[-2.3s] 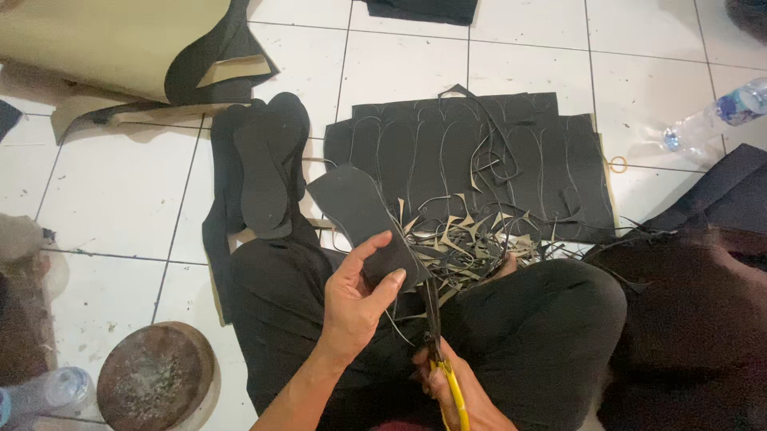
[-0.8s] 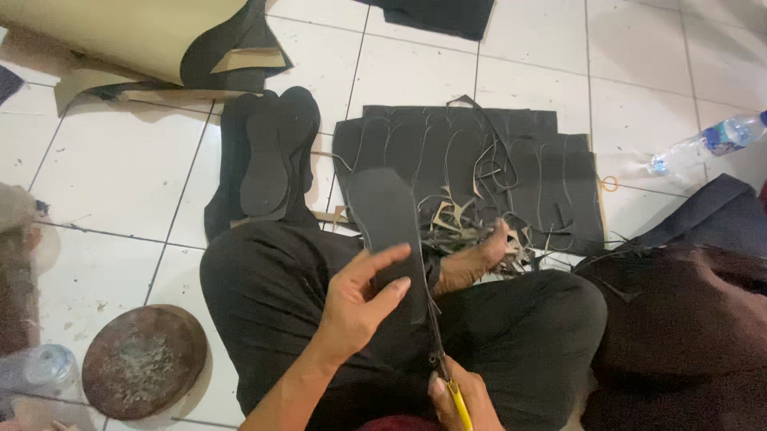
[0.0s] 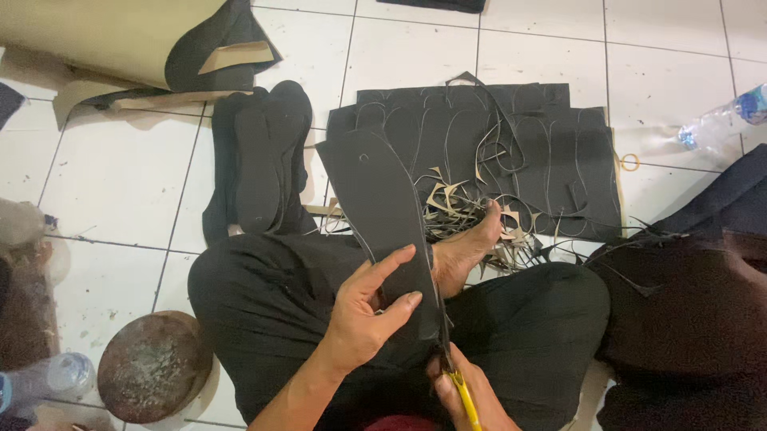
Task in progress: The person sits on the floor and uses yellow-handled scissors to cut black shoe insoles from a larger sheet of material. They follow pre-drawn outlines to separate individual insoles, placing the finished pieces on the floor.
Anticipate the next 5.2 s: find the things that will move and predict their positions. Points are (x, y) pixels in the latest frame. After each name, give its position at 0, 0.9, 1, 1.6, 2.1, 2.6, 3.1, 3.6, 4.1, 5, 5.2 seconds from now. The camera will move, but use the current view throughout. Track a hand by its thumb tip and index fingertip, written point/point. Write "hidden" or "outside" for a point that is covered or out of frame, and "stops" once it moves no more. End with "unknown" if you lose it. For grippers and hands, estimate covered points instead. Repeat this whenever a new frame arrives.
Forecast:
yellow-handled scissors: (452, 366) (454, 377) (455, 375) (463, 379) (462, 377) (470, 389) (461, 374) (464, 365) (467, 360) (471, 350) (472, 352)
black insole piece: (383, 233) (384, 243) (388, 248) (397, 265) (396, 271) (413, 294) (407, 306) (419, 315) (415, 319) (415, 330) (411, 333)
left hand: (416, 297)/(412, 251) (411, 306)/(408, 257) (407, 297)/(408, 265) (418, 301)/(419, 255) (395, 276)/(394, 234) (416, 299)/(416, 254) (403, 280)/(397, 235) (419, 301)/(417, 255) (415, 302)/(415, 254) (419, 312)/(424, 268) (412, 310)/(422, 270)
right hand: (436, 372)/(431, 379) (435, 374)/(424, 380) (437, 371)/(442, 391) (441, 368)/(421, 350) (442, 378)/(433, 378) (436, 372)/(425, 336) (436, 388)/(436, 378) (434, 362)/(426, 330) (454, 356)/(432, 351) (458, 348)/(437, 345) (456, 352)/(464, 369)

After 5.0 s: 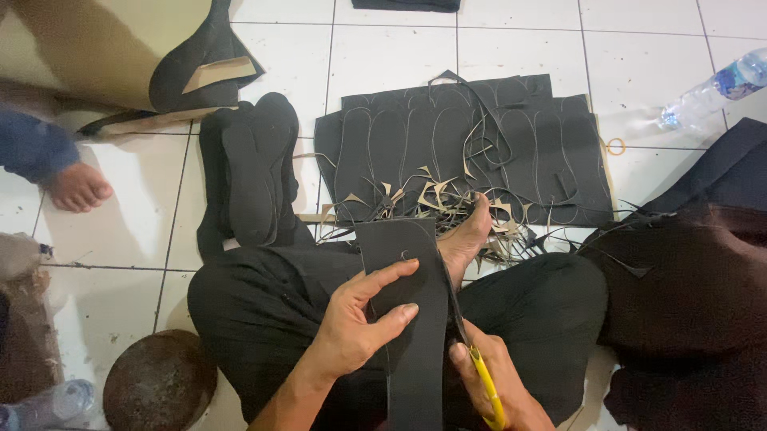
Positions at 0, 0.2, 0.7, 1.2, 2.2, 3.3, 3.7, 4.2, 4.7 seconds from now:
yellow-handled scissors: (469, 345) (470, 347) (468, 338) (468, 334) (489, 338) (497, 344) (503, 330) (458, 331) (472, 328)
black insole piece: (410, 329) (406, 333) (412, 347) (402, 348) (373, 354) (361, 362) (369, 334) (353, 252) (352, 260)
left hand: (413, 311)/(415, 267) (406, 310)/(412, 269) (421, 311)/(421, 267) (417, 315)/(422, 269) (397, 332)/(422, 283) (389, 342)/(428, 304) (359, 287)/(395, 227) (415, 268)/(393, 289) (427, 277)/(418, 282)
right hand: (455, 344)/(436, 343) (454, 348)/(464, 364) (454, 343)/(446, 342) (452, 341)/(436, 329) (472, 344)/(491, 352) (482, 356)/(506, 359) (489, 336)/(500, 350) (440, 330)/(424, 308) (453, 323)/(432, 294)

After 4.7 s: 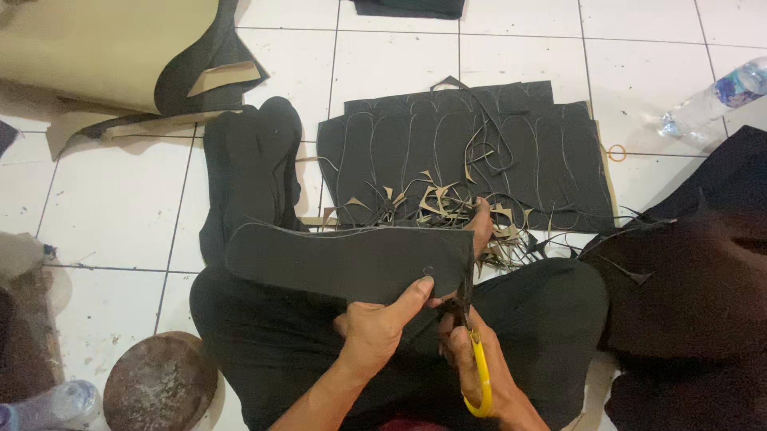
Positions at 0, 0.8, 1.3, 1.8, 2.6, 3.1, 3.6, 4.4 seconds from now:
black insole piece: (354, 263) (350, 240) (360, 201) (366, 211) (374, 209) (388, 221) (390, 226) (396, 251)
left hand: (428, 280)/(419, 286) (419, 280)/(415, 274) (402, 260)/(374, 220) (424, 279)/(404, 240) (411, 281)/(399, 237) (423, 299)/(419, 254) (413, 305)/(414, 260) (406, 286)/(399, 235)
right hand: (454, 327)/(433, 298) (463, 329)/(451, 340) (460, 332)/(462, 353) (445, 337)/(424, 313) (448, 340)/(452, 360) (458, 326)/(430, 310) (456, 336)/(456, 349) (448, 342)/(456, 352)

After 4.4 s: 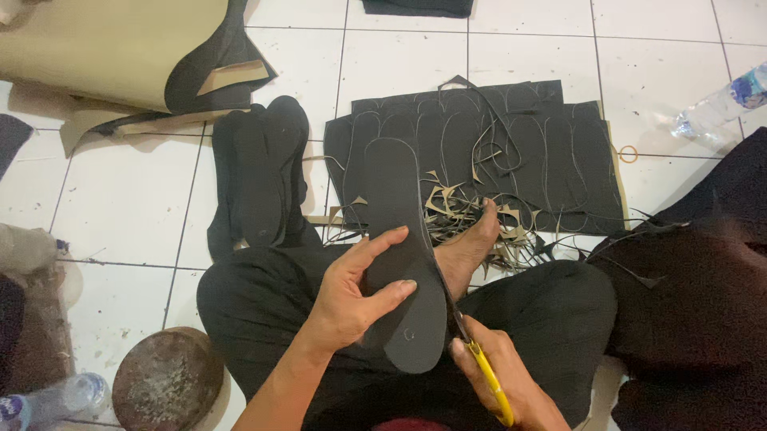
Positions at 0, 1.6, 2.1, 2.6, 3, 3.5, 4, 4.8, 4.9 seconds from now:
yellow-handled scissors: (470, 342) hidden hidden hidden (472, 352) (478, 328) (483, 330) (490, 336) (491, 336)
black insole piece: (401, 251) (419, 311) (434, 324) (445, 339) (438, 335) (436, 350) (415, 349) (382, 348) (377, 348)
left hand: (411, 287)/(405, 235) (413, 281)/(405, 232) (426, 285)/(421, 239) (442, 305)/(440, 258) (430, 294)/(428, 253) (440, 307)/(442, 263) (429, 308)/(441, 265) (414, 310)/(437, 272) (412, 309)/(436, 272)

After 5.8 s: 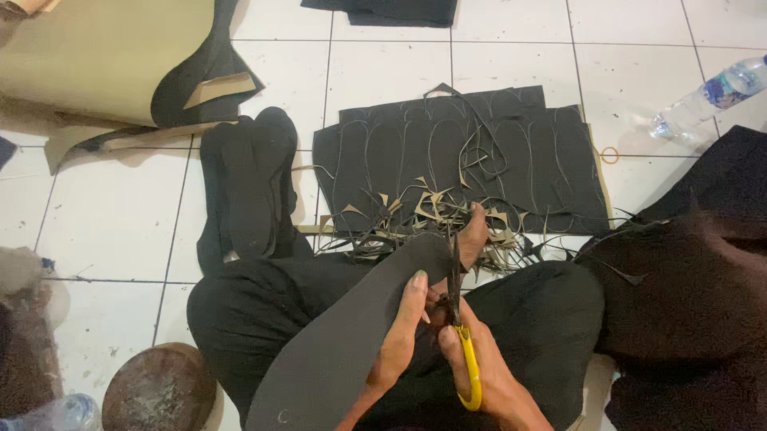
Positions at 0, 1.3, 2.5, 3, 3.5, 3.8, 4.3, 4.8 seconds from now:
yellow-handled scissors: (460, 326) (470, 331) (467, 331) (452, 330) (456, 332) (461, 333) (469, 338) (484, 308)
black insole piece: (348, 335) (314, 301) (334, 264) (378, 238) (367, 232) (368, 227) (371, 225) (372, 234)
left hand: (423, 307)/(424, 279) (403, 273)/(407, 302) (419, 284)/(421, 312) (417, 269)/(404, 256) (420, 272)/(406, 249) (418, 273)/(406, 244) (416, 278)/(406, 244) (392, 277)/(394, 250)
right hand: (440, 326)/(423, 284) (453, 331)/(429, 306) (449, 330)/(428, 313) (436, 327)/(419, 310) (442, 328)/(429, 330) (443, 328)/(421, 300) (452, 339)/(454, 347) (471, 307)/(472, 329)

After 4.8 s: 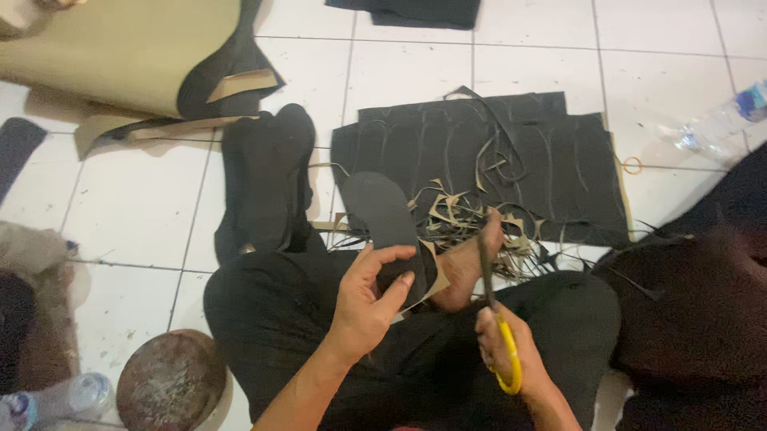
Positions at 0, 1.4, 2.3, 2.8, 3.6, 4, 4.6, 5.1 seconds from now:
yellow-handled scissors: (496, 314) (510, 295) (476, 352) (477, 306) (470, 285) (491, 290) (502, 300) (454, 328)
black insole piece: (386, 233) (293, 167) stops
black sheet with traced insole outlines: (478, 177) (478, 177) (478, 177) (478, 177) (488, 146) (529, 76) (496, 105) (476, 198)
pile of black and tan trimmings: (467, 227) (466, 222) (509, 241) (508, 237) (508, 237) (508, 237) (508, 237) hidden
left hand: (407, 277)/(410, 251) (446, 253)/(420, 218) (466, 269)/(468, 259) (420, 194)/(409, 188) (382, 163)/(365, 126) (483, 90)/(532, 48) (350, 152)/(327, 100) (365, 226)/(362, 194)
right hand: (483, 312)/(483, 334) (507, 289)/(488, 313) (476, 367)/(471, 348) (458, 307)/(454, 316) (452, 294)/(446, 295) (472, 298)/(462, 297) (484, 302)/(476, 303) (450, 329)/(440, 349)

